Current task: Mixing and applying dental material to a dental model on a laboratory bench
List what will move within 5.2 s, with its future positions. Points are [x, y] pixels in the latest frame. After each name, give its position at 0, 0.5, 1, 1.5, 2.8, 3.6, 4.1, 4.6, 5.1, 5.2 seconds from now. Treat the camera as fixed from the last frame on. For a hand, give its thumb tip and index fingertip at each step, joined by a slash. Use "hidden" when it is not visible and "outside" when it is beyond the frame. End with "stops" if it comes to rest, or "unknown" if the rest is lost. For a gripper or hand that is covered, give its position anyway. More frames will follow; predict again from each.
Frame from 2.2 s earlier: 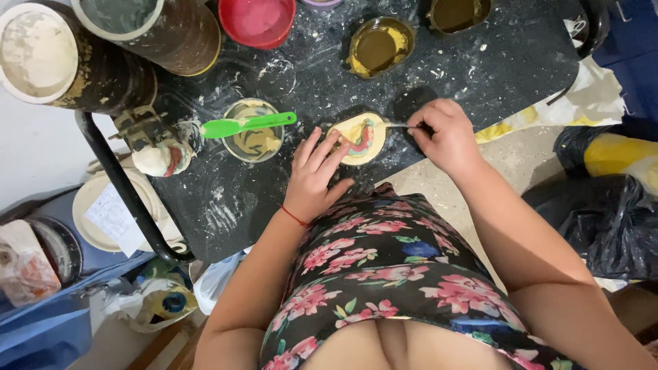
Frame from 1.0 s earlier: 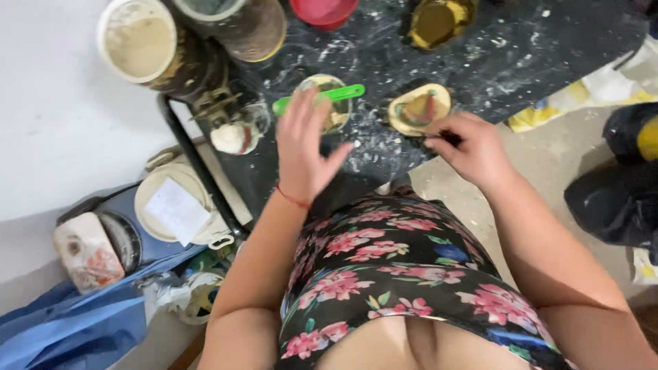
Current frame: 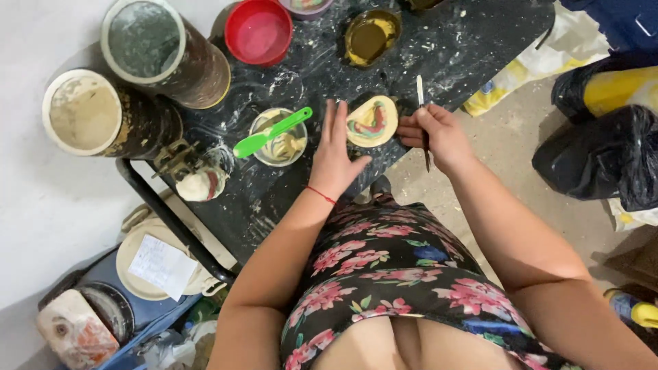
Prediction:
thin metal dental spatula: [424, 121] [406, 89] [396, 139] [394, 136] [397, 125] [401, 121] [397, 109] [400, 103] [399, 92] [397, 86]
left hand: [369, 161]/[343, 101] [359, 171]/[343, 128] [351, 181]/[338, 149] [352, 182]/[339, 149] stops
right hand: [418, 110]/[411, 120] [411, 102]/[406, 89] [403, 138]/[402, 134] [400, 136]/[400, 133] [407, 123]/[406, 120] [410, 118]/[406, 111] [408, 107]/[403, 101] [407, 102]/[405, 96] [408, 91]/[406, 84] [407, 92]/[400, 82]

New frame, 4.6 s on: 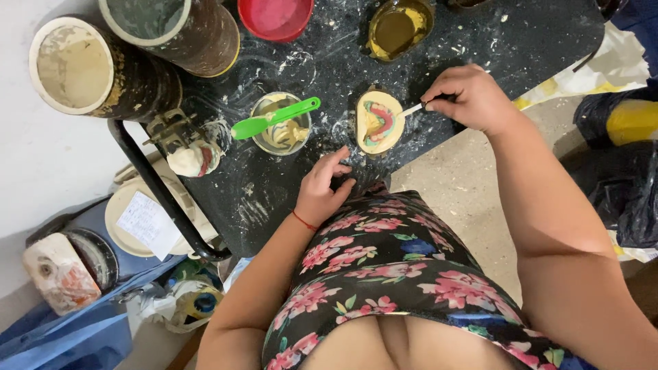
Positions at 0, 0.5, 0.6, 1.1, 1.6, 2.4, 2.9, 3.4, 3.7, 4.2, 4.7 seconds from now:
thin metal dental spatula: [417, 107] [419, 95] [418, 88] [417, 139] [425, 131] [377, 150] [383, 140] [389, 129] [411, 148] [406, 141] [407, 143]
left hand: [351, 179]/[347, 149] [350, 180]/[347, 149] [350, 180]/[347, 149] [350, 178]/[344, 145] [372, 179]/[344, 122] [321, 186]/[321, 174] [298, 146]/[264, 93] [317, 183]/[305, 150] [342, 199]/[342, 180] [340, 197]/[342, 183] [338, 196]/[341, 182]
right hand: [425, 107]/[424, 101] [429, 96]/[428, 88] [427, 96]/[423, 85] [427, 147]/[426, 139] [420, 123]/[427, 123] [377, 156]/[376, 144] [342, 131]/[335, 133] [398, 131]/[395, 123] [415, 153]/[415, 145] [412, 141]/[416, 139] [417, 137]/[414, 139]

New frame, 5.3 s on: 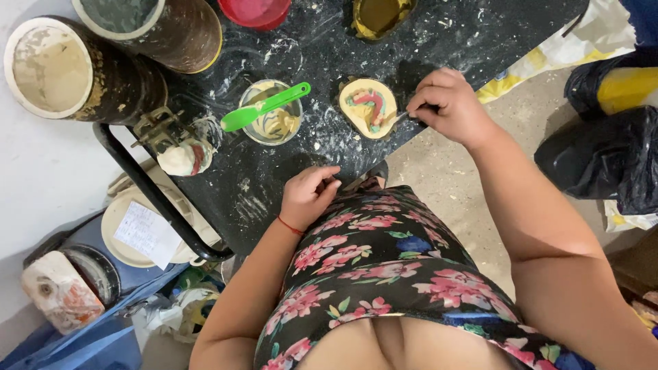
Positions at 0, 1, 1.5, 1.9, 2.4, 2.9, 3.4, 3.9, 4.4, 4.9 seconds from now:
thin metal dental spatula: [402, 115] [399, 113] [403, 118] [405, 116] [406, 114] [404, 117] [404, 118] [407, 107] [410, 102] [410, 114]
right hand: [411, 110]/[409, 110] [404, 112]/[406, 107] [412, 115]/[413, 114] [413, 112]/[413, 110] [416, 109]/[416, 109] [412, 112]/[412, 112] [410, 115]/[410, 112] [417, 105]/[417, 102] [424, 100]/[422, 97] [422, 120]/[419, 114]

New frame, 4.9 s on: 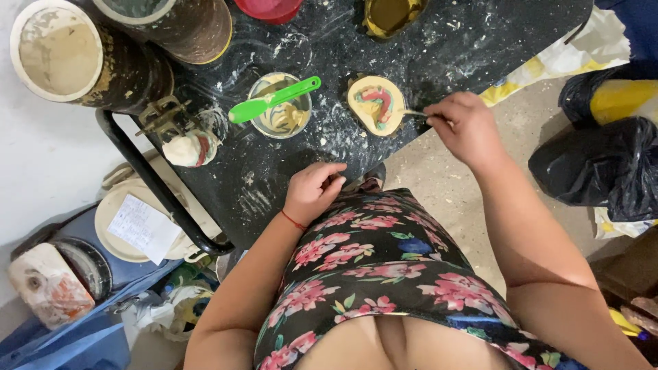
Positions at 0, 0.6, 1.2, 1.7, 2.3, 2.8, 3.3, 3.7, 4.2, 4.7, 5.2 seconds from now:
dental model with pink arch in yellow plaster: [376, 105] [379, 105] [385, 105] stops
thin metal dental spatula: [417, 113] [428, 143] [438, 80] [419, 119] [415, 131] [406, 129] [396, 143] [412, 129] [416, 120] [432, 124] [384, 126]
left hand: [342, 178]/[345, 166] [387, 146]/[347, 65] [363, 157]/[341, 101] [374, 146]/[362, 87] [352, 170]/[341, 131] [346, 177]/[344, 153] [345, 178]/[346, 161] [345, 176]/[346, 163] [344, 176]/[347, 163] [342, 178]/[344, 164] [294, 148]/[264, 76]
right hand: [430, 119]/[427, 113] [431, 126]/[420, 137] [441, 88]/[438, 90] [429, 125]/[425, 116] [426, 139]/[421, 133] [424, 148]/[417, 137] [413, 150]/[405, 142] [428, 134]/[421, 126] [430, 126]/[428, 118] [454, 130]/[448, 127] [320, 108]/[318, 109]

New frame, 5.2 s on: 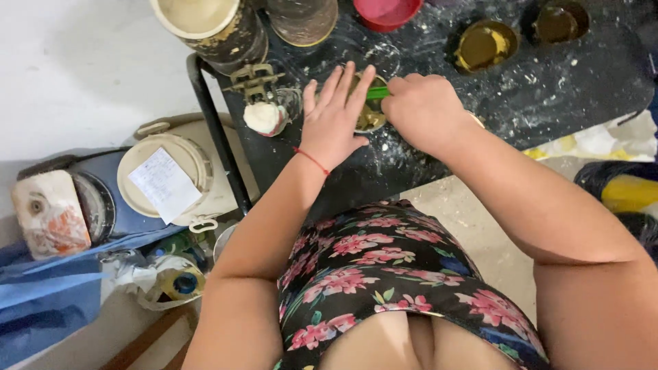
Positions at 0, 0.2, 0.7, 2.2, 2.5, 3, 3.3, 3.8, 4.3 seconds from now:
thin metal dental spatula: [454, 148] [436, 143] [392, 132] [475, 153] [468, 156] [476, 152] [476, 147] [480, 151] [477, 145]
left hand: [363, 144]/[370, 71] [363, 137]/[369, 67] [368, 147]/[361, 76] [387, 185]/[394, 168] [388, 185]/[395, 171] stops
right hand: [403, 114]/[402, 114] [410, 115]/[408, 115] [406, 135]/[405, 133] [484, 162]/[483, 154] [478, 166]/[479, 161] [484, 163]/[484, 154] [479, 157]/[482, 148] [485, 158]/[488, 152] [483, 153]/[485, 147]

